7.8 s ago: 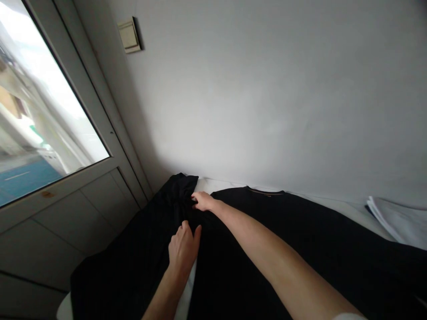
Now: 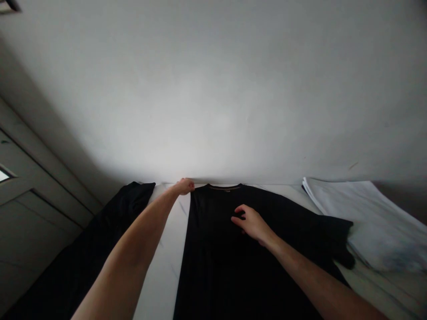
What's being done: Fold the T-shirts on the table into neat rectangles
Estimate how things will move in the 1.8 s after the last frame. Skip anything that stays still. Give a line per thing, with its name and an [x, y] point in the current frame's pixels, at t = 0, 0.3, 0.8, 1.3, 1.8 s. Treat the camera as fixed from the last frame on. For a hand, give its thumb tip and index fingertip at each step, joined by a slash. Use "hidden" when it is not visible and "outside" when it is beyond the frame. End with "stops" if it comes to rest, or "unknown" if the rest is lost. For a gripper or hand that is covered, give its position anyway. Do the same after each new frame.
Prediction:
black T-shirt: [240, 253] [241, 256] [243, 273] [245, 278] [254, 299]
left hand: [197, 189]/[193, 189] [195, 189]/[193, 190] [209, 207]/[210, 203] [212, 212]/[211, 199] [202, 304]/[202, 267]
right hand: [232, 218]/[233, 213] [236, 222]/[237, 214] [219, 265]/[221, 259] [225, 260]/[222, 258] [218, 244]/[218, 224]

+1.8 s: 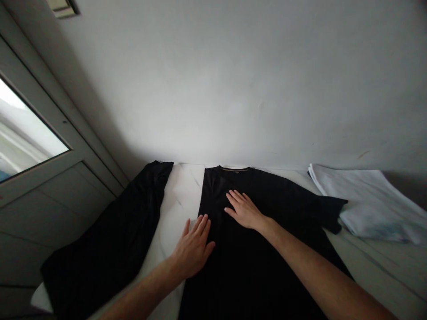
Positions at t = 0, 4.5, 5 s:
black T-shirt: [250, 242] [256, 253] [249, 237]
right hand: [225, 208]/[225, 195] [242, 194]/[239, 191] [206, 173]/[208, 175]

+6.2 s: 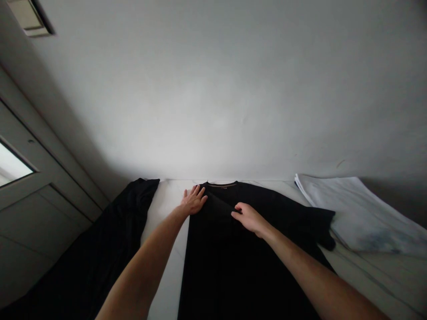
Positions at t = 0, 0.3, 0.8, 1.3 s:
right hand: [233, 212]/[234, 214] [235, 216]/[233, 208] [220, 248]/[216, 249] [227, 259]/[222, 251]

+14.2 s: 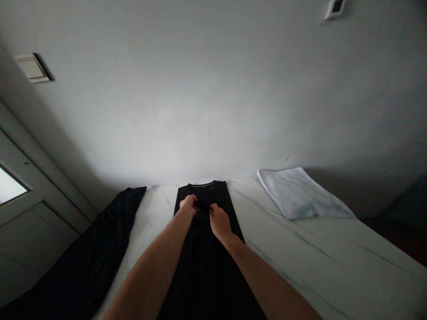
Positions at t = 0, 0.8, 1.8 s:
right hand: [212, 210]/[209, 209] [221, 212]/[214, 205] [220, 211]/[215, 207]

